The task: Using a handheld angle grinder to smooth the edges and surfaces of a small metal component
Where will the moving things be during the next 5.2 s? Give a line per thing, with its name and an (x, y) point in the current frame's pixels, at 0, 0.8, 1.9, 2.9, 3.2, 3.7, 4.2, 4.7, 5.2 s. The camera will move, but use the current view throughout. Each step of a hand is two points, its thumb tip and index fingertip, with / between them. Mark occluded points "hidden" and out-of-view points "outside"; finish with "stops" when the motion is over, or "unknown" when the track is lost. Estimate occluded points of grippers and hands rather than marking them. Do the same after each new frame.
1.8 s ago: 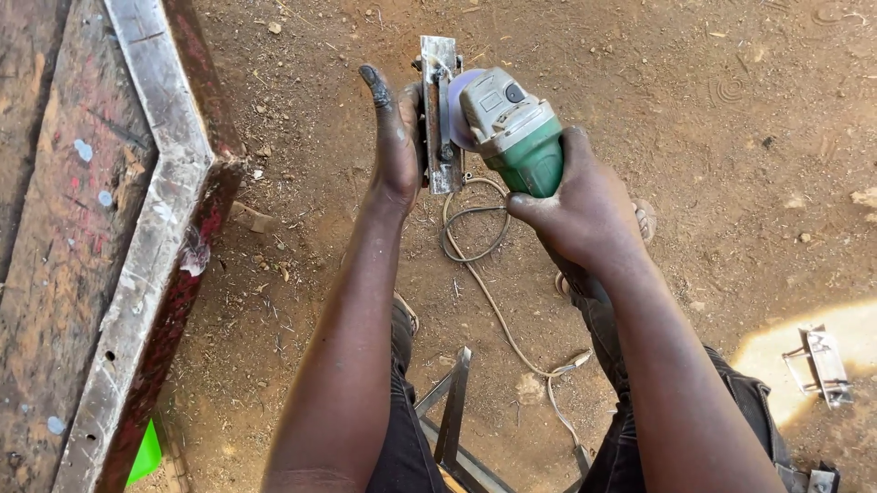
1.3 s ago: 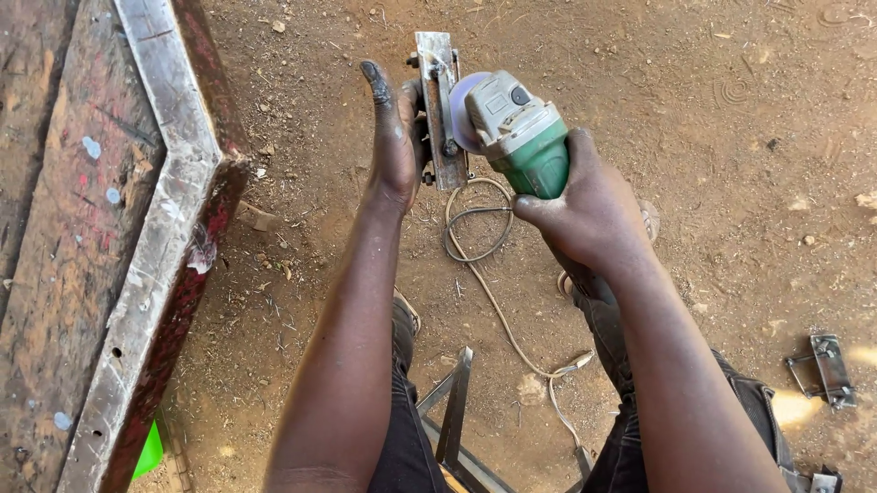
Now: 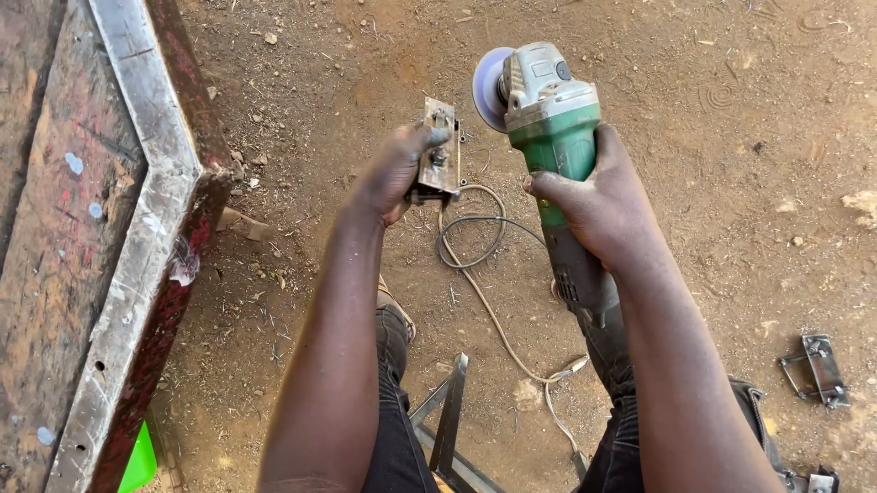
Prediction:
green angle grinder: (555, 151) (565, 145) (539, 155) (513, 161) (518, 162) (521, 155) (517, 160) (563, 151) (544, 145)
small welded metal bracket with bolts: (438, 151) (460, 216) (423, 126) (415, 135) (416, 133) (419, 134) (416, 135) (418, 114) (427, 121)
left hand: (446, 135)/(442, 147) (508, 214)/(466, 215) (344, 86)/(367, 73) (362, 92)/(385, 92) (354, 86)/(368, 81) (356, 87)/(379, 87) (360, 86)/(384, 86) (330, 81)/(348, 72) (352, 85)/(384, 95)
right hand: (537, 182)/(562, 148) (534, 174)/(572, 147) (520, 185)/(548, 151) (504, 210)/(531, 159) (504, 209)/(534, 154) (508, 199)/(540, 159) (505, 207)/(531, 152) (532, 168)/(570, 148) (513, 179)/(563, 138)

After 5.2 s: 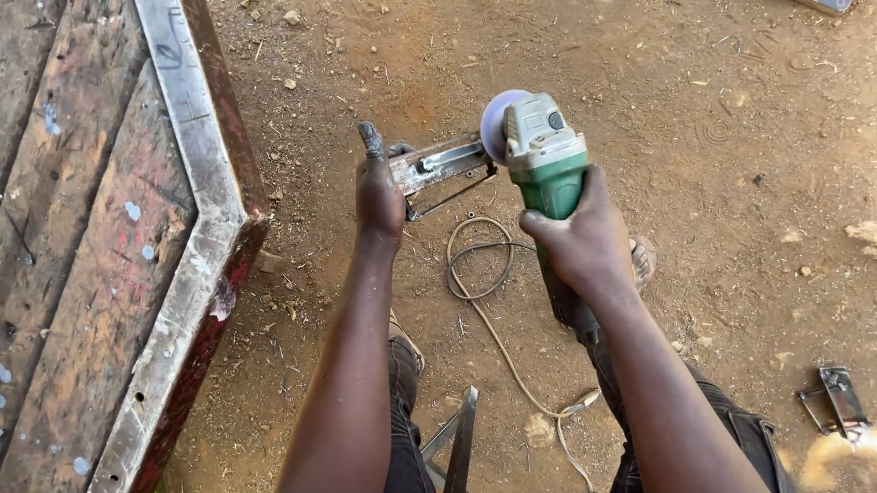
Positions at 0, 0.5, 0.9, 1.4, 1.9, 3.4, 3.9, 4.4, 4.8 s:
green angle grinder: (550, 186) (552, 188) (564, 190) (591, 181) (643, 173) (538, 194) (522, 209) (518, 217) (523, 227)
small welded metal bracket with bolts: (438, 164) (434, 151) (418, 147) (425, 117) (461, 168) (449, 173) (435, 159) (419, 158) (399, 152)
left hand: (371, 134)/(399, 141) (352, 119)/(366, 118) (392, 145)/(400, 132) (428, 157)/(422, 119) (460, 141)/(455, 145) (442, 157)/(457, 161) (429, 137)/(440, 146) (420, 140)/(423, 155) (399, 131)/(402, 147)
right hand: (522, 218)/(567, 179) (526, 211)/(562, 183) (536, 200)/(569, 185) (557, 188)/(591, 173) (609, 180)/(643, 164) (521, 239)/(562, 186) (515, 252)/(548, 194) (514, 263)/(540, 205) (520, 276)/(543, 219)

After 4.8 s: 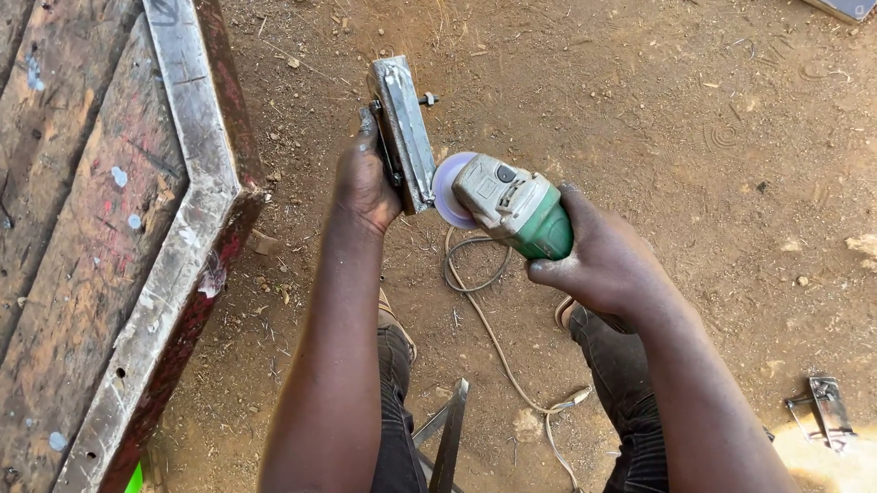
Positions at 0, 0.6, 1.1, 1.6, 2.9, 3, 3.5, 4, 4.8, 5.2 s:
green angle grinder: (526, 219) (539, 210) (529, 211) (574, 181) (587, 168) (590, 168) (581, 168) (519, 209) (560, 177) (612, 170)
small welded metal bracket with bolts: (403, 134) (399, 132) (415, 137) (464, 168) (461, 177) (460, 174) (469, 181) (438, 147) (461, 185) (468, 170)
left hand: (404, 111)/(406, 129) (382, 126)/(384, 133) (397, 123)/(415, 118) (463, 149)/(469, 140) (446, 165)/(449, 169) (445, 157)/(449, 167) (459, 163)/(459, 170) (418, 128)/(443, 138) (457, 151)/(478, 155) (450, 147)/(466, 156)
right hand: (521, 270)/(547, 213) (529, 259)/(563, 208) (518, 261)/(552, 207) (555, 230)/(594, 178) (563, 215)/(610, 173) (567, 212)/(614, 173) (558, 216)/(606, 168) (516, 256)/(541, 188) (532, 224)/(573, 163) (582, 189)/(623, 165)

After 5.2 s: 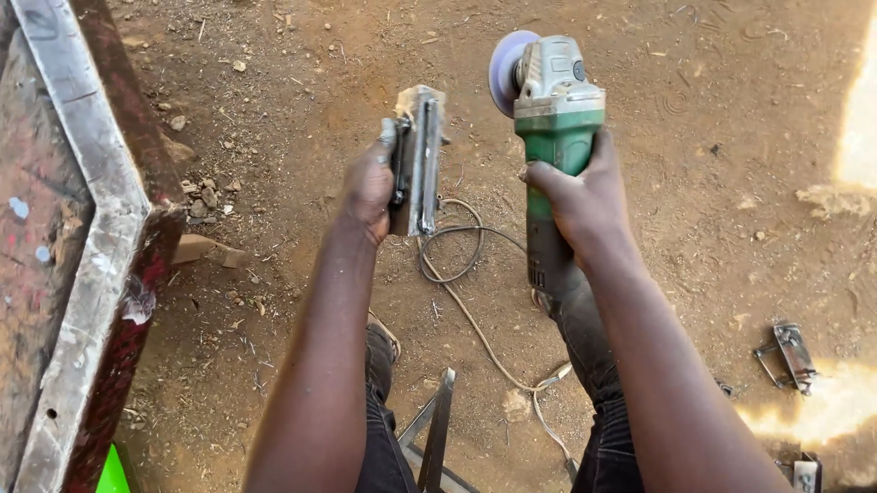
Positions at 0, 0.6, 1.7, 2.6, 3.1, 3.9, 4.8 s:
green angle grinder: (556, 148) (572, 146) (561, 151) (590, 129) (543, 140) (511, 162) (512, 154)
small welded metal bracket with bolts: hidden hidden outside (433, 169) (422, 163) (429, 191) (430, 192)
left hand: (397, 140)/(414, 147) (430, 169)/(420, 170) outside (408, 147)/(430, 151) (394, 129)/(392, 133) (398, 155)/(415, 157) (394, 150)/(409, 154)
right hand: (529, 170)/(567, 142) (537, 157)/(562, 133) (549, 142)/(572, 127) (565, 131)/(590, 115) (512, 167)/(552, 135) (491, 197)/(532, 157) (492, 198)/(534, 155)

